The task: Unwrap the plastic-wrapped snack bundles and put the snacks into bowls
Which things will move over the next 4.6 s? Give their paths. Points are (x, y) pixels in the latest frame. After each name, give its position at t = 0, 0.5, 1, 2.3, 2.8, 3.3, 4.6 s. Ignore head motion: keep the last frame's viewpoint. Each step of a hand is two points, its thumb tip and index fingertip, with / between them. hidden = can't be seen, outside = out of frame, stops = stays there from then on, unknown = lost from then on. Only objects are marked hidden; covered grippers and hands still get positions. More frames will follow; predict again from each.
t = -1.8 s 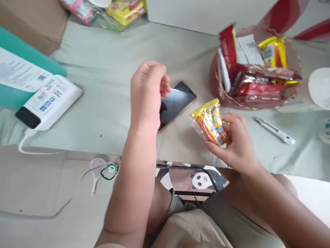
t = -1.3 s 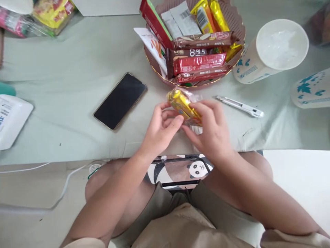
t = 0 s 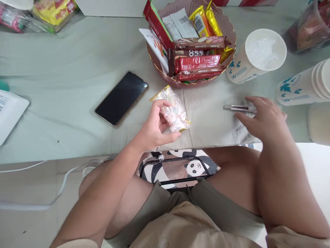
pair of yellow snack bars: (172, 110) (175, 109) (174, 106) (181, 127) (190, 128) (179, 101) (182, 116)
clear plastic wrap: (173, 111) (176, 111) (175, 107) (182, 127) (210, 108) (180, 66) (164, 95)
white utility knife: (242, 108) (209, 113) (188, 122) (228, 114) stops
left hand: (180, 136)/(170, 108) (181, 128)/(174, 117) (176, 128)/(172, 120) (186, 134)/(179, 104) (182, 139)/(188, 125) (180, 122)/(183, 115) (167, 112)/(160, 124)
right hand: (235, 112)/(238, 104) (204, 120)/(210, 118) (182, 124)/(191, 139) (188, 132)/(186, 124) (235, 87)/(236, 89) (183, 132)/(180, 134) (185, 113)/(182, 113)

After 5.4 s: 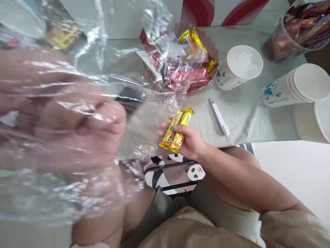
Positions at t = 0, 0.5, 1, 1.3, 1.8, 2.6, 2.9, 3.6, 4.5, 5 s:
pair of yellow snack bars: (176, 130) (218, 28) (181, 47) stops
clear plastic wrap: (131, 109) (107, 112) (113, 137) (144, 136) (172, 111) (170, 120) (171, 115) (174, 122) (176, 113) (175, 103)
right hand: (172, 127)/(169, 119) (195, 66)/(201, 33) (165, 150)/(164, 98) (171, 129)/(178, 127) (210, 93)/(221, 99) (204, 99)/(204, 109) (206, 96)/(207, 106) (216, 86)/(213, 94) (219, 87)/(224, 94) (199, 108)/(209, 94)

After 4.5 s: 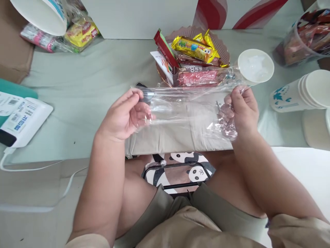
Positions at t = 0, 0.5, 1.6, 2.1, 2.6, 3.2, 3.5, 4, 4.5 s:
clear plastic wrap: (186, 112) (186, 102) (187, 110) (182, 112) (181, 108) (174, 108) (177, 116) (170, 139) (179, 102)
left hand: (147, 96)/(143, 102) (141, 86)/(137, 94) (139, 131)/(142, 81) (145, 96)/(139, 92) (132, 94)/(122, 81) (112, 87)/(104, 81) (119, 73)/(107, 80) (160, 99)/(154, 103) (133, 74)/(149, 91)
right hand: (230, 88)/(234, 95) (209, 108)/(219, 95) (225, 95)/(230, 92) (229, 104)/(224, 111) (226, 111)/(263, 76) (235, 104)/(232, 109) (232, 102)/(240, 101) (196, 125)/(197, 106) (192, 110)/(195, 115)

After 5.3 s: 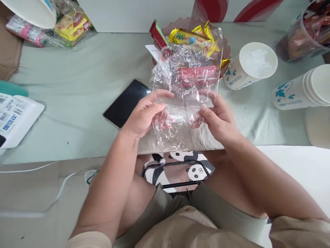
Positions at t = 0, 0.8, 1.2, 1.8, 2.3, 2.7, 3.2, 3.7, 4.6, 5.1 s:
clear plastic wrap: (185, 93) (184, 115) (179, 125) (181, 127) (185, 116) (181, 113) (184, 114) (191, 109) (182, 114) (177, 122)
left hand: (166, 105)/(172, 98) (166, 111)/(169, 114) (160, 102)/(169, 107) (169, 123)/(169, 107) (175, 110)/(172, 105) (173, 105)/(169, 95) (173, 125)/(177, 121) (158, 116)/(164, 120) (173, 115)/(168, 112) (157, 101)/(161, 113)
right hand: (198, 106)/(194, 95) (196, 116)/(195, 122) (193, 125)/(191, 132) (193, 126)/(199, 95) (200, 108)/(208, 89) (189, 116)/(198, 96) (191, 113)/(200, 98) (196, 107)/(206, 93) (187, 118)/(189, 114) (198, 118)/(190, 121)

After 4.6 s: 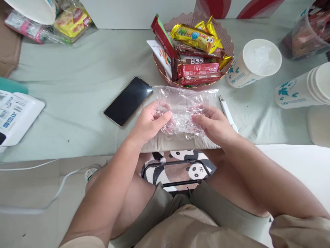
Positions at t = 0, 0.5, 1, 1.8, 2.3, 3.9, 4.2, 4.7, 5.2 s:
clear plastic wrap: (184, 112) (180, 119) (183, 129) (187, 116) (240, 87) hidden (251, 60) stops
wrapped yellow and green snack packets: (73, 22) (73, 22) (73, 22) (73, 22) (73, 22) (73, 22) (73, 22) (73, 22) (70, 39)
left hand: (175, 113)/(169, 110) (159, 98)/(163, 110) (171, 123)/(177, 108) (185, 117)/(188, 104) (188, 118)/(186, 97) (170, 104)/(169, 100) (137, 83)/(142, 84) (27, 65)/(53, 52) (14, 67)/(44, 61)
right hand: (189, 115)/(191, 112) (200, 116)/(192, 119) (184, 134)/(187, 128) (189, 119)/(196, 105) (243, 86)/(246, 71) (226, 64)/(225, 66) (264, 37)/(257, 51) (90, 51)/(74, 41) (79, 43)/(68, 39)

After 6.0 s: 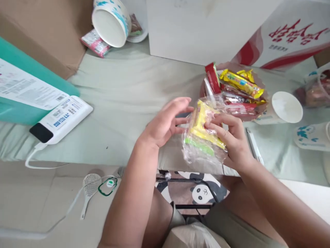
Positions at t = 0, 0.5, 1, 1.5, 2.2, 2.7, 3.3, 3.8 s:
white utility knife: (255, 146) (255, 146) (255, 146) (255, 146) (255, 146) (255, 146) (260, 146) (233, 158)
wrapped yellow and green snack packets: (205, 132) (223, 150) (221, 140) (221, 143) (222, 140) (218, 138) (223, 139) (221, 137)
left hand: (189, 98)/(188, 100) (225, 141)/(216, 127) (218, 134)/(211, 126) (222, 143)/(220, 141) (219, 146)/(215, 144) (216, 145)/(218, 143) (224, 144)/(218, 130) (220, 142)/(215, 136)
right hand: (208, 140)/(204, 123) (221, 170)/(213, 156) (218, 161)/(211, 160) (222, 148)/(219, 150) (224, 152)/(228, 138) (236, 149)/(230, 144) (254, 146)/(255, 147) (227, 152)/(229, 164)

